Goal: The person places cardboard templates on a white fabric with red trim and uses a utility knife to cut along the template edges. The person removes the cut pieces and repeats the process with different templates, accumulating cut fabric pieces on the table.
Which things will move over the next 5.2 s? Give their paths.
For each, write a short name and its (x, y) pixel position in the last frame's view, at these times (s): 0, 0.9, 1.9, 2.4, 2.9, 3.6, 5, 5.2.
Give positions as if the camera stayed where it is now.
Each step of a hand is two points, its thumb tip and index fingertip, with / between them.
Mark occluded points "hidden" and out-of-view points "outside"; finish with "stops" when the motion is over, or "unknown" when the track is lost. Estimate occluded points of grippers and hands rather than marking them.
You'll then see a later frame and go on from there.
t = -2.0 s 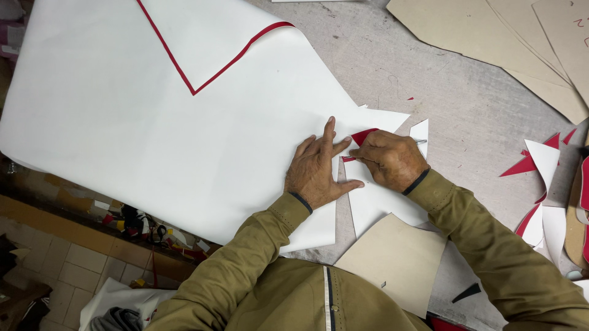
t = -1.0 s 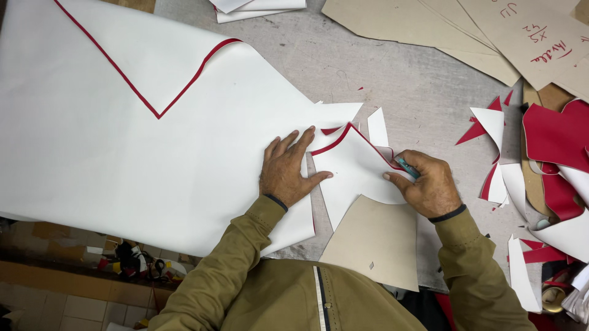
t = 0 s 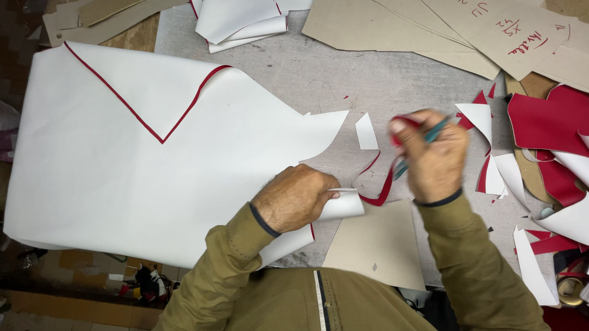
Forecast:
large white fabric sheet with red backing: (161, 158) (161, 158) (161, 158) (161, 158) (176, 167) (159, 174) outside outside
small white fabric panel with red edge: (339, 204) (320, 42) outside stops
teal utility knife: (425, 141) (359, 140) (456, 328) hidden hidden (453, 181) stops
small plain cardboard template: (377, 244) (377, 244) (385, 243) (510, 261) hidden hidden hidden hidden
thin red and white fabric strip: (385, 187) (420, 154) hidden hidden hidden hidden hidden hidden
left hand: (334, 193)/(334, 194) (272, 5)/outside (347, 245)/(368, 192) (397, 227)/(404, 198) (272, 266)/(272, 230) (222, 229)/(238, 213) outside outside
right hand: (401, 123)/(406, 125) (353, 145)/(360, 124) (431, 330)/(435, 311) (533, 292)/(531, 285) (532, 240)/(552, 250) (307, 246)/(314, 239) (438, 279)/(434, 264) (501, 283)/(495, 267)

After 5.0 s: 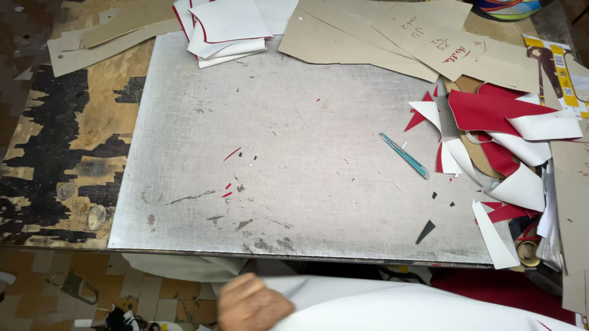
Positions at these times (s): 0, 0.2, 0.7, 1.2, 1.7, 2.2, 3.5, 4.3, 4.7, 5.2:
large white fabric sheet with red backing: (405, 310) (414, 311) (250, 205) (272, 175) (281, 175) (288, 175) (300, 156) (252, 196) stops
left hand: (285, 316)/(285, 305) outside/(311, 314) (69, 130)/(57, 126) (166, 100)/(147, 89) (157, 109)/(154, 110) (158, 111)/(152, 115) (235, 149)/(227, 124) (235, 158)/(234, 131) (240, 161)/(232, 132) (239, 165)/(230, 138)
right hand: (409, 240)/(405, 231) (460, 234)/(454, 223) (474, 160)/(469, 156) (407, 145)/(421, 143) (403, 273)/(408, 269) (430, 278)/(417, 273) (431, 129)/(438, 118) (309, 76)/(323, 43) (266, 84)/(285, 35) (291, 57)/(285, 39)

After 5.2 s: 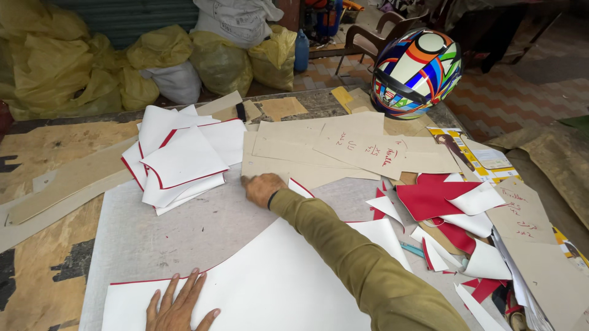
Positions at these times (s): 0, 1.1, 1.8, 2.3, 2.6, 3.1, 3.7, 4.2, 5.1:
large white fabric sheet with red backing: (271, 290) (271, 290) (271, 290) (271, 290) (271, 290) (271, 290) outside outside outside
long cardboard template with curved cutout and red writing: (304, 168) (344, 282) (299, 302) (294, 297) (294, 295) (293, 296) (300, 291) (295, 296) (293, 291)
left hand: (215, 309)/(200, 277) (218, 309)/(200, 275) outside/(160, 321) outside/(154, 314) outside/(156, 307) (150, 320)/(150, 295) (132, 291)/(126, 285) (134, 286)/(119, 279) (189, 322)/(183, 295)
right hand: (251, 184)/(241, 169) (427, 324)/(431, 301) (377, 264)/(376, 245) (369, 264)/(369, 243) (375, 267)/(378, 247) (374, 262)/(382, 246) (373, 258)/(381, 245) (369, 262)/(375, 247) (372, 259)/(374, 240)

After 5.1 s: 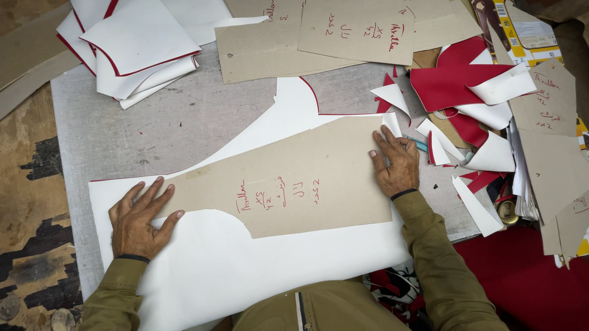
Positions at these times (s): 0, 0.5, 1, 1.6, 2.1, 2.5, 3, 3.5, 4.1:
teal utility knife: (420, 145) (420, 145) (420, 145) (420, 139) (420, 134) (420, 131) (405, 191) (427, 173) (399, 130)
long cardboard template with curved cutout and red writing: (285, 186) (283, 184) (282, 182) (290, 183) (292, 179) (289, 173) (291, 173) (295, 175) (297, 173)
left hand: (182, 215)/(173, 191) (183, 214)/(173, 191) (182, 213)/(172, 191) (193, 209)/(182, 187) (360, 199)/(362, 142) (359, 202)/(372, 131) (360, 200)/(376, 129) (363, 200)/(384, 127) (361, 199)/(387, 125)
right hand: (370, 155)/(374, 135) (370, 154)/(374, 134) (368, 155)/(377, 139) (379, 156)/(386, 140) (381, 156)/(387, 141) (424, 142)/(423, 129) (392, 194)/(393, 173) (410, 178)/(415, 158) (390, 133)/(395, 117)

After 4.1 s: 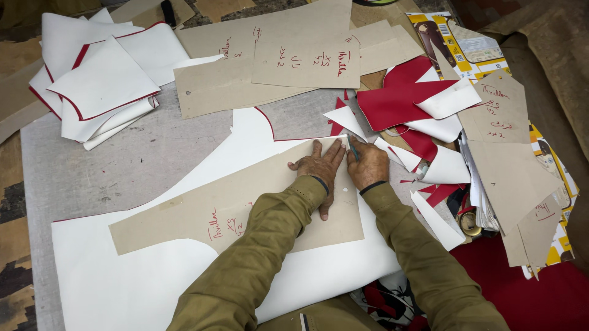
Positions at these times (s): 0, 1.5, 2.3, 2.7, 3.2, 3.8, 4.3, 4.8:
teal utility knife: (353, 150) (369, 259) (354, 207) (353, 208) (346, 213) (346, 211) (349, 210) (351, 208)
long cardboard template with curved cutout and red writing: (248, 198) (248, 198) (256, 207) (254, 210) (246, 212) stops
left hand: (322, 220)/(343, 146) (321, 219)/(343, 146) (276, 212)/(265, 182) (157, 245)/(131, 230) (154, 244)/(121, 233) (152, 245)/(119, 234) stops
right hand: (349, 153)/(352, 137) (364, 260)/(369, 243) (349, 203)/(346, 189) (347, 202)/(345, 188) (339, 210)/(338, 192) (339, 210)/(342, 186) (346, 210)/(360, 174) (352, 209)/(352, 175)

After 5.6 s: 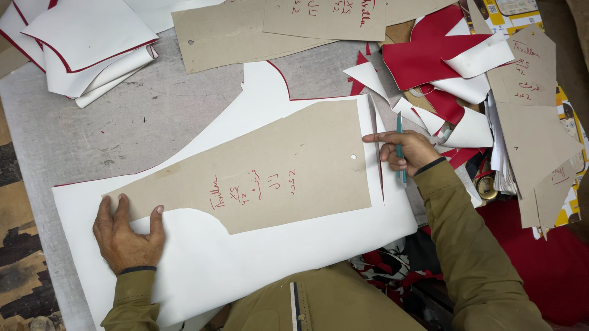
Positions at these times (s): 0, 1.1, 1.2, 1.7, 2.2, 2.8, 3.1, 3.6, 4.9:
teal utility knife: (400, 149) (407, 149) (408, 147) (398, 145) (398, 148) (397, 149) (402, 150) (408, 174) (97, 193)
long cardboard template with curved cutout and red writing: (256, 177) (261, 179) (261, 179) (261, 179) (260, 178) (259, 178) (263, 178) (261, 175) (215, 191)
left hand: (160, 211)/(124, 202) (163, 208)/(125, 198) (163, 207)/(126, 197) (163, 207)/(125, 197) (165, 209)/(128, 198) (164, 210)/(127, 199) (165, 208)/(128, 197) (166, 206)/(141, 196) (180, 203)/(150, 200)
right hand: (383, 136)/(368, 141) (390, 135)/(373, 141) (386, 134)/(370, 141) (371, 131)/(365, 137) (375, 137)/(370, 141) (376, 137)/(370, 141) (378, 137)/(370, 141) (369, 130)/(359, 138) (118, 214)/(109, 218)

